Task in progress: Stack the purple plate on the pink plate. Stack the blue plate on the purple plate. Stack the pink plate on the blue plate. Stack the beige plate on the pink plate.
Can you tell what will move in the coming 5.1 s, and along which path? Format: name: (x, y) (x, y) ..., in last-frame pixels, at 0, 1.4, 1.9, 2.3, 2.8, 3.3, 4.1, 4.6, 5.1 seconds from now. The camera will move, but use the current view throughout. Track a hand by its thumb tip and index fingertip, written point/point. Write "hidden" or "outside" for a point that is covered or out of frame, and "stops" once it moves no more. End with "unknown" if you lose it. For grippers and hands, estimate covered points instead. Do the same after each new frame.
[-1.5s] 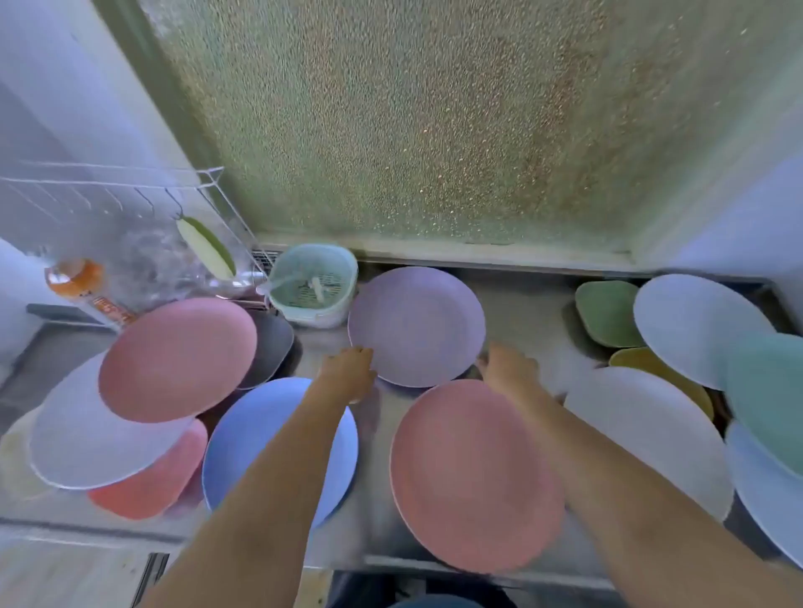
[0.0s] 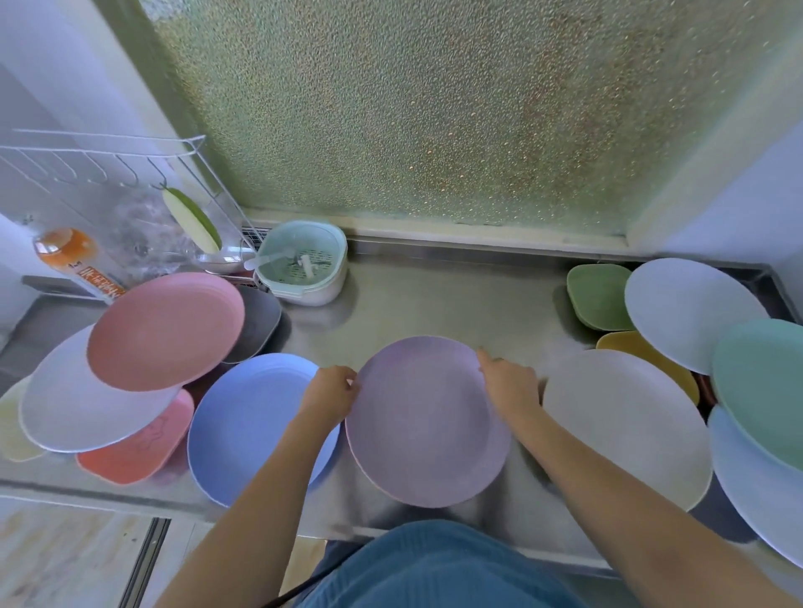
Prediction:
blue round plate: (262, 429) (258, 429) (335, 374) (429, 413) (429, 417) (426, 416) (426, 416) hidden hidden
pink round plate: (166, 331) (166, 331) (166, 331) (166, 331) (166, 331) (165, 332) (350, 346) (434, 412) (443, 420)
left hand: (354, 385)/(360, 392) (198, 403)/(184, 432) (286, 374)/(266, 403) (367, 393)/(359, 397) (358, 379)/(347, 407) (169, 379)/(184, 385) (283, 338)/(284, 358) (367, 395)/(362, 401) (434, 370)/(405, 389)
right hand: (494, 371)/(484, 351) (329, 369)/(325, 364) (424, 342)/(423, 331) (507, 397)/(512, 370) (486, 395)/(492, 369) (296, 356)/(293, 355) (435, 350)/(429, 357) (509, 423)/(517, 413) (572, 436)/(572, 434)

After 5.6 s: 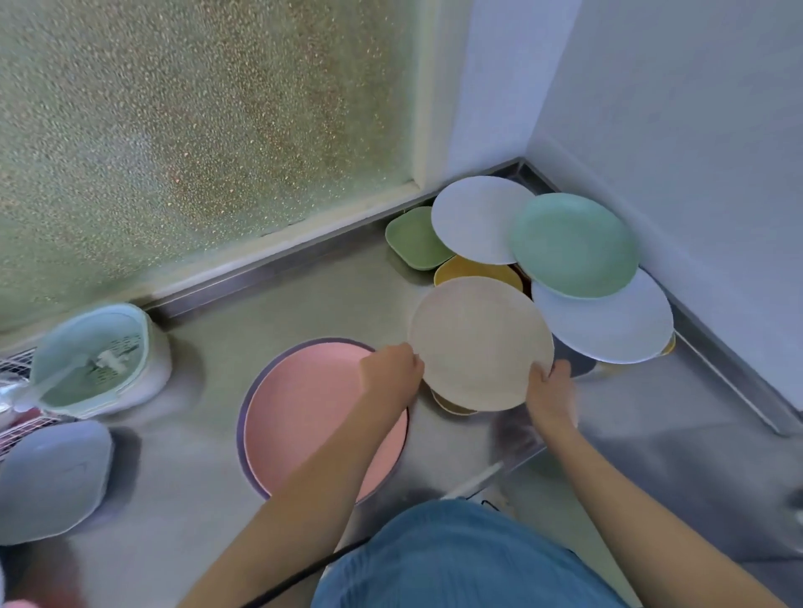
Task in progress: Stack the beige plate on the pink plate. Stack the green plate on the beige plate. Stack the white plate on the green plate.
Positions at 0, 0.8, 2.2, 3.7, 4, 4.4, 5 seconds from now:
beige round plate: (481, 343) (324, 405) (322, 423) hidden hidden hidden hidden
green round plate: (573, 244) (573, 244) (572, 248) (332, 420) (332, 420) (335, 382) (332, 394)
left hand: (409, 351)/(401, 363) (244, 448)/(258, 484) (411, 336)/(399, 345) (244, 439)/(231, 409) (248, 435)/(251, 446) (255, 400)/(257, 410) (333, 330)/(307, 301)
right hand: (541, 367)/(544, 376) (384, 364)/(379, 332) (593, 297)/(590, 286) (388, 374)/(378, 342) (387, 378)/(392, 356) (401, 337)/(404, 330) (463, 258)/(468, 233)

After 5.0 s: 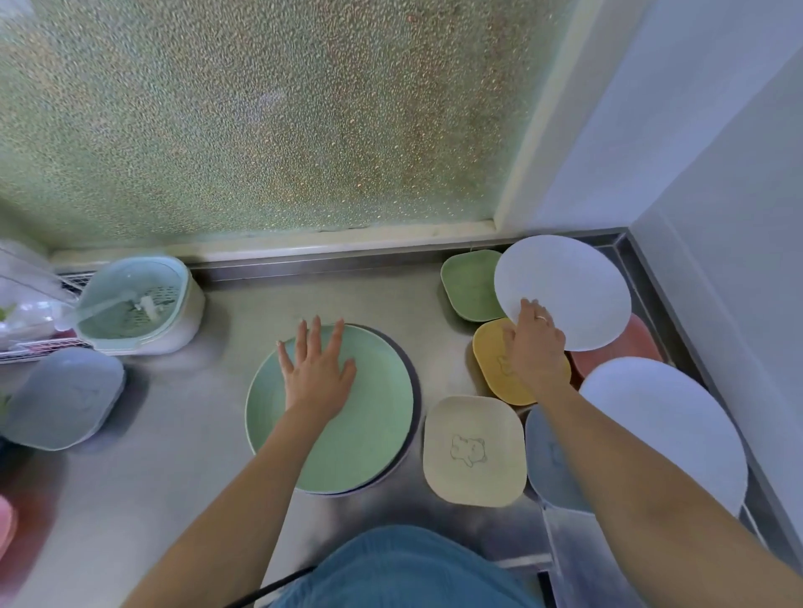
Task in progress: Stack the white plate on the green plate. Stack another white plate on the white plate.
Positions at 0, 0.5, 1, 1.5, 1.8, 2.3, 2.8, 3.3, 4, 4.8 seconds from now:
white round plate: (562, 292) (554, 291) (343, 383) (326, 415) (328, 411) (327, 416) (327, 416) (327, 416) hidden hidden
white round plate: (662, 439) (662, 439) (662, 439) (662, 439) (662, 439) (659, 444) (655, 438) (409, 373) (333, 408) (334, 405)
left hand: (349, 354)/(335, 315) (353, 352)/(335, 315) (253, 366)/(257, 352) (258, 412)/(248, 372) (263, 414)/(252, 375) (351, 411)/(342, 365) (379, 419)/(372, 374) (298, 354)/(318, 359) (250, 415)/(243, 380) (253, 400)/(262, 381)
right hand: (513, 326)/(530, 300) (535, 328)/(526, 295) (368, 448)/(336, 430) (345, 469)/(338, 415) (385, 410)/(409, 370) (572, 451)/(613, 430) (610, 485)/(607, 443) (424, 439)/(394, 422) (358, 490)/(335, 461) (399, 387)/(412, 356)

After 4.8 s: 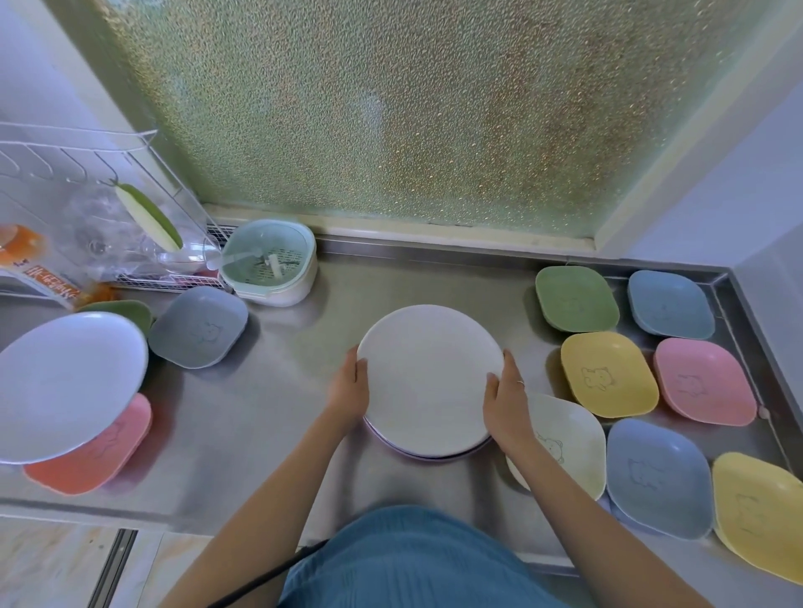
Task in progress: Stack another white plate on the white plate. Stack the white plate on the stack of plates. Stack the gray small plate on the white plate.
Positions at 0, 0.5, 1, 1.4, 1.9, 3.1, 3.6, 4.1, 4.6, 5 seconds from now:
white round plate: (430, 379) (332, 395) (287, 403) (287, 403) (287, 403) hidden hidden hidden hidden hidden
white round plate: (63, 386) (63, 386) (63, 386) (60, 384) (100, 360) (282, 408) stops
small gray square plate: (198, 327) (198, 327) (198, 327) (198, 327) (198, 327) (198, 327) (187, 328) (182, 331) (216, 352) (280, 392)
small pink square plate: (92, 448) (92, 448) (92, 448) (92, 448) (92, 448) (92, 448) (93, 436) (90, 448) (124, 419) (148, 408)
left hand: (361, 359)/(366, 345) (253, 393)/(262, 382) (114, 419)/(134, 423) (31, 450)/(29, 454) (42, 433)/(38, 407) (192, 403)/(194, 380) (89, 488)/(91, 465) (71, 500)/(79, 493) (107, 469)/(114, 455) (137, 460)/(141, 452)
right hand: (493, 374)/(506, 349) (395, 371)/(406, 343) (278, 383)/(269, 339) (131, 388)/(131, 356) (185, 320)/(199, 312) (350, 358)/(348, 333) (200, 356)/(198, 353) (193, 359)/(182, 368) (250, 398)/(246, 399) (325, 445)/(316, 442)

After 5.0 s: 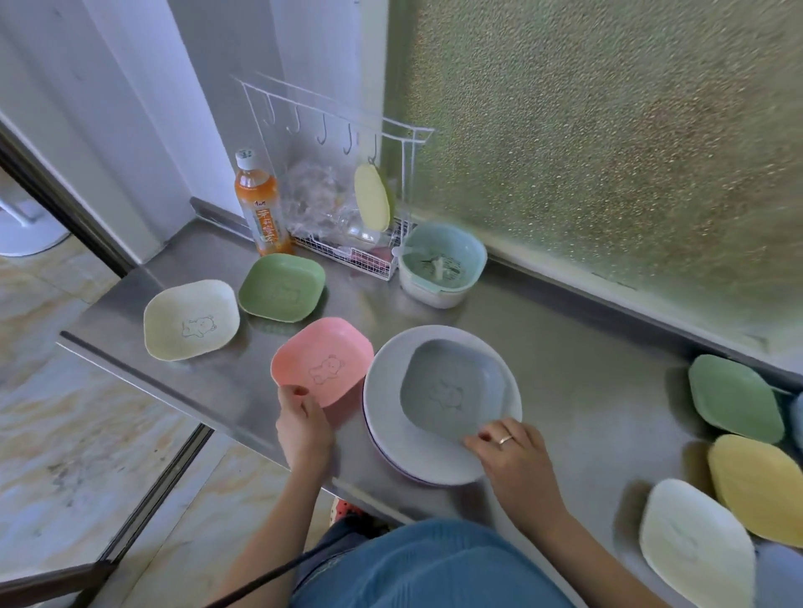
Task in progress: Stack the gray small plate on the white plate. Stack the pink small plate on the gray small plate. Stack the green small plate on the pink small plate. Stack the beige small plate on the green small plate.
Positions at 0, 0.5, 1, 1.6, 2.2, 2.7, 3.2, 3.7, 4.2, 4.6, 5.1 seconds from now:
small pink square plate: (322, 361) (354, 323) (463, 385) (456, 391) (445, 376) (445, 376) (445, 376) hidden hidden hidden hidden
small green square plate: (281, 287) (281, 287) (281, 287) (281, 287) (281, 287) (290, 290) (428, 331) (459, 391) (451, 389) (457, 403) (457, 403)
small beige square plate: (191, 320) (191, 320) (191, 320) (191, 320) (191, 320) (204, 330) (283, 320) (332, 320) (368, 321) (440, 335) (464, 370)
left hand: (301, 403)/(303, 397) (324, 376)/(328, 352) (405, 378)/(413, 351) (395, 369)/(402, 349) (207, 368)/(187, 338) (224, 351)/(224, 370) (273, 352)/(271, 352) (322, 352)/(319, 348) (348, 354)/(349, 349) (415, 367)/(414, 354) (426, 359)/(407, 332)
right hand: (487, 455)/(470, 448) (474, 367)/(464, 354) (500, 373)/(513, 347) (487, 379)/(511, 338) (302, 329)/(289, 301) (324, 314)/(308, 319) (468, 376)/(455, 378) (487, 451)/(474, 449) (449, 403)/(462, 360) (493, 329)/(501, 317) (521, 371)/(514, 350)

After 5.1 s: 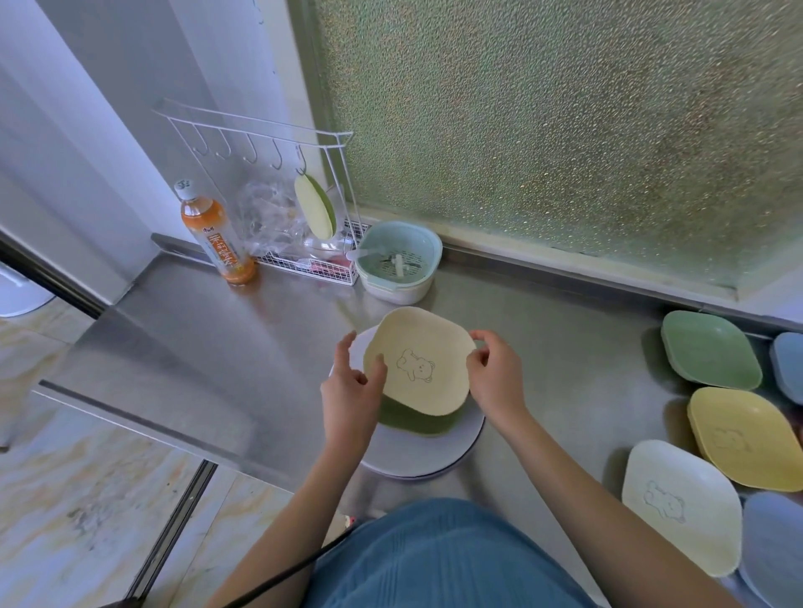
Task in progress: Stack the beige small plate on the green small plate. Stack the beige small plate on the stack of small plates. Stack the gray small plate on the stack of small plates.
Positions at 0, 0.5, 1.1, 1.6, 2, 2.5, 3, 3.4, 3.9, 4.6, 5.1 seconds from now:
white round plate: (406, 401) (406, 401) (406, 401) (407, 397) (480, 391) (562, 400) (568, 400) stops
small beige square plate: (420, 361) (415, 383) (414, 378) (418, 377) (496, 373) (575, 382) (578, 380) (578, 380) hidden hidden hidden
small beige square plate: (681, 506) (681, 506) (681, 506) (681, 506) (681, 506) (681, 506) (680, 509) (691, 496) (579, 375) stops
small blue-gray square plate: (775, 549) (775, 549) (775, 549) (775, 549) (775, 549) (775, 549) (775, 549) (775, 549) (775, 549) (802, 569) (743, 528)
left hand: (378, 356)/(358, 332) (365, 384)/(369, 364) (366, 377)/(361, 365) (338, 366)/(347, 355) (415, 357)/(415, 342) (500, 367)/(488, 347) (504, 372)/(487, 349) (506, 374)/(489, 348) (502, 377)/(488, 351) stops
right hand: (477, 355)/(469, 335) (469, 363)/(460, 341) (465, 362)/(464, 338) (465, 380)/(474, 354) (548, 380)/(554, 358) (639, 400)/(643, 376) (651, 498)/(651, 484) (679, 531)/(670, 515) (574, 421)/(559, 409) (731, 547)/(747, 536) (740, 563)/(729, 551)

